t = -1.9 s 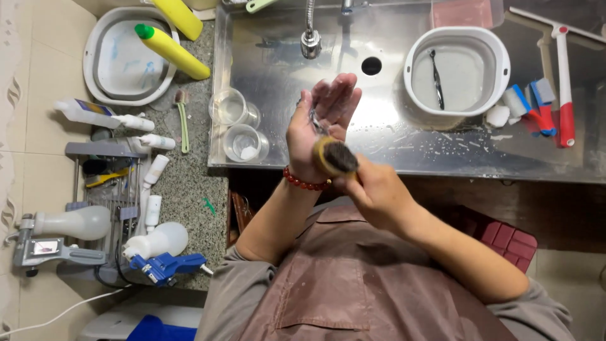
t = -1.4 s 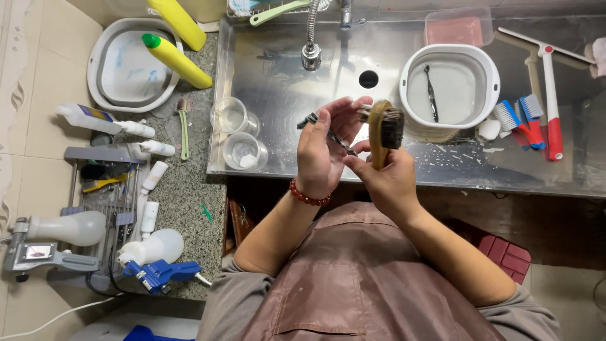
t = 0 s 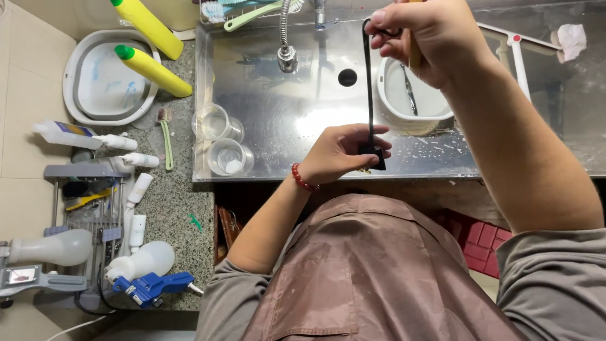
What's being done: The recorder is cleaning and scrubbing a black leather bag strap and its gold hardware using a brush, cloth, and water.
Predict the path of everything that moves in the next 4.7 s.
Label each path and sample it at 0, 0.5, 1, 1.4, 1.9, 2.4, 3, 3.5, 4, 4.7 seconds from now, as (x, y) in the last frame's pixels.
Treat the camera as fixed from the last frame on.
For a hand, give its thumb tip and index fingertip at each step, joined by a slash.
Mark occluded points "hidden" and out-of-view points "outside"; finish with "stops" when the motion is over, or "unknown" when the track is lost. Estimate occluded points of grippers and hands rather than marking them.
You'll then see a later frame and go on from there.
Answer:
wooden double-sided scrub brush: (415, 33) (364, 147) (346, 149) (349, 130) (351, 109) (335, 127) (331, 127) (339, 101) (332, 123) (344, 104)
black leather strap with gold rings: (370, 106) (341, 158) (334, 147) (335, 134) (336, 125) (327, 121) (316, 106) (316, 116) (311, 98) (315, 93)
left hand: (375, 160)/(386, 132) (349, 157)/(356, 135) (336, 157)/(344, 125) (334, 159)/(345, 113) (341, 145)/(343, 105) (331, 144)/(337, 106) (325, 125)/(326, 86) (327, 131)/(338, 96) (327, 120)/(326, 73) (337, 126)/(341, 84)
right hand: (380, 19)/(380, 19) (372, 164)/(388, 155) (361, 164)/(376, 154) (364, 134)/(375, 128) (355, 129)/(373, 126) (340, 145)/(352, 136) (339, 141)/(348, 133) (347, 112)/(360, 106) (342, 142)/(354, 127) (349, 128)/(362, 110)

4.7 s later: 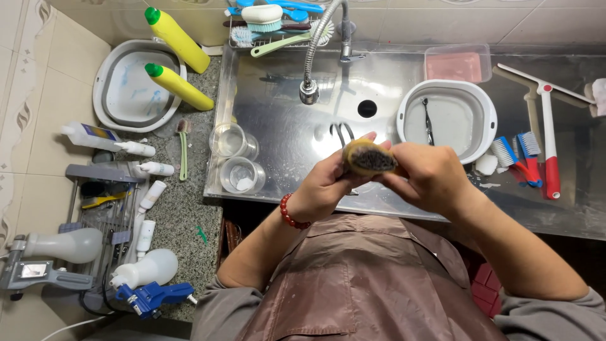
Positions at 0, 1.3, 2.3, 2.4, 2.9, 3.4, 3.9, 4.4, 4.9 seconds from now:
wooden double-sided scrub brush: (372, 159) (368, 170) (386, 135) (377, 144) (369, 152) (359, 159) (357, 176) (358, 166) (359, 163)
black leather strap with gold rings: (345, 144) (351, 146) (336, 151) (333, 147) (326, 173) (330, 183) (325, 182) (324, 177) (322, 174)
left hand: (363, 180)/(371, 139) (367, 176)/(377, 131) (343, 132)/(363, 109) (328, 119)/(349, 99) (290, 156)/(303, 149) (337, 187)/(339, 183) (335, 176)/(336, 167) (334, 176)/(335, 165) (322, 168)/(327, 168)
right hand: (375, 183)/(390, 168) (377, 195)/(388, 180) (381, 160)/(371, 150) (355, 175)/(358, 158) (351, 183)/(365, 177) (350, 182)/(354, 182) (349, 185)/(360, 180) (348, 183)/(365, 181) (349, 182)/(361, 174)

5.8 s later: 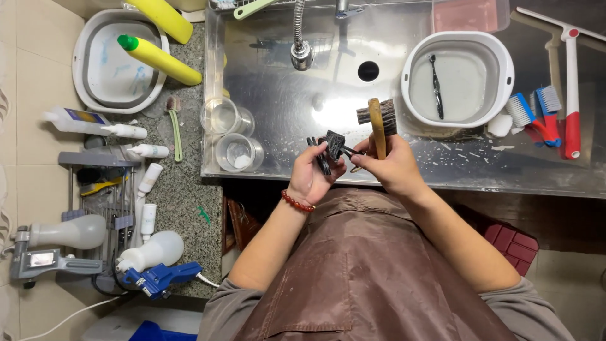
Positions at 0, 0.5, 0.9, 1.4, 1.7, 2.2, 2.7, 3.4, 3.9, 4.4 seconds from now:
wooden double-sided scrub brush: (378, 124) (379, 140) (390, 123) (404, 125) (433, 131) (394, 147) (370, 162) (466, 126) (417, 147) (383, 165)
black leather strap with gold rings: (330, 150) (339, 164) (359, 150) (367, 166) (371, 158) (358, 161) (351, 167) (368, 163) (364, 165) (354, 165)
left hand: (322, 143)/(332, 143) (326, 162)/(335, 139) (299, 145)/(282, 148) (371, 187)/(366, 159) (333, 171)/(331, 151) (339, 170)/(335, 161) (332, 169)/(327, 166) (328, 168)/(324, 164) stops
right hand: (356, 158)/(361, 146) (382, 172)/(375, 162) (387, 162)/(384, 149) (393, 167)/(391, 157) (431, 163)/(429, 150) (387, 160)/(401, 152) (369, 172)/(387, 162) (460, 144)/(460, 140) (431, 155)/(427, 151) (391, 171)/(396, 163)

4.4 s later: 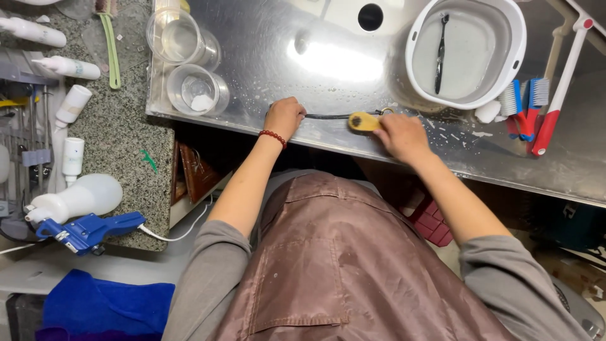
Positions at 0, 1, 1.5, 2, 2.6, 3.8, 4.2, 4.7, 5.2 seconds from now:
wooden double-sided scrub brush: (365, 122) (391, 109) (343, 111) (333, 113) (379, 114) (418, 122) (379, 98) (351, 93) (357, 86)
black leather strap with gold rings: (333, 117) (340, 112) (319, 112) (311, 113) (339, 113) (370, 109) (351, 114) (350, 109) (347, 107)
left hand: (301, 116)/(304, 114) (297, 114)/(299, 112) (292, 110)/(294, 95) (291, 110)/(293, 97) (298, 110)/(301, 109) (385, 109)/(382, 104) (355, 102)/(363, 100) (344, 94)/(353, 71) (345, 87)/(349, 63)
right hand: (372, 131)/(378, 123) (392, 120)/(401, 120) (350, 123)/(361, 122) (341, 122)/(350, 121) (382, 125)/(391, 121) (420, 138)/(416, 133) (376, 116)/(389, 99) (355, 115)/(371, 99) (359, 111)/(377, 94)

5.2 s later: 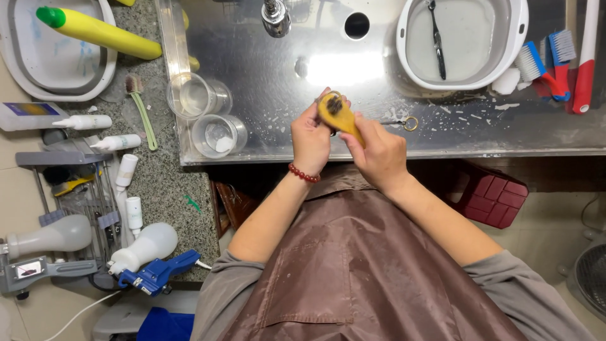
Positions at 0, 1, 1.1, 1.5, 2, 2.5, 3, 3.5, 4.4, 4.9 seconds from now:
wooden double-sided scrub brush: (339, 114) (351, 118) (359, 103) (363, 115) (360, 117) (363, 117) (375, 97) (345, 127) (322, 130) (321, 129)
black leather strap with gold rings: (341, 131) (338, 139) (343, 131) (343, 134) (341, 135) (340, 136) (346, 131) (327, 130) (353, 130) (352, 130)
left hand: (334, 114)/(333, 92) (340, 130)/(343, 114) (339, 130)/(342, 111) (340, 129)/(343, 111) (336, 127)/(339, 106) (338, 127)/(341, 111) (334, 130)/(339, 112) (305, 121)/(319, 107) (277, 106)/(320, 98) (285, 102)/(311, 94)
right hand: (347, 135)/(358, 117) (364, 127)/(371, 103) (361, 125)/(368, 104) (366, 134)/(374, 110) (360, 134)/(370, 111) (361, 132)/(371, 110) (390, 113)/(380, 116) (347, 145)/(354, 125) (329, 148)/(340, 123) (328, 150)/(337, 128)

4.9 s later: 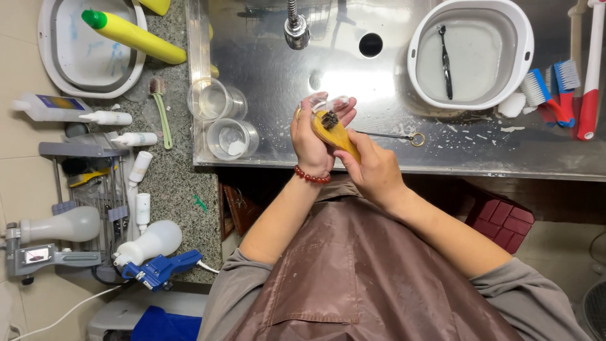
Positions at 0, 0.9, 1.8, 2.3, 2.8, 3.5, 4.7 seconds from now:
wooden double-sided scrub brush: (334, 130) (337, 121) (343, 122) (343, 120) (335, 127) (462, 142) (451, 126)
black leather strap with gold rings: (365, 134) (374, 134) (371, 136) (372, 134) (369, 132) (358, 120) (370, 118)
left hand: (302, 103)/(327, 97) (287, 99)/(328, 87) (305, 98)/(342, 87) (302, 94)/(340, 84) (298, 93)/(336, 89) (335, 113)/(332, 109) (374, 102)/(378, 100)
right hand: (340, 151)/(351, 130) (337, 143)/(350, 125) (344, 142)/(354, 122) (345, 141)/(353, 120) (342, 146)/(350, 128) (448, 156)/(462, 152) (451, 145)/(454, 136)

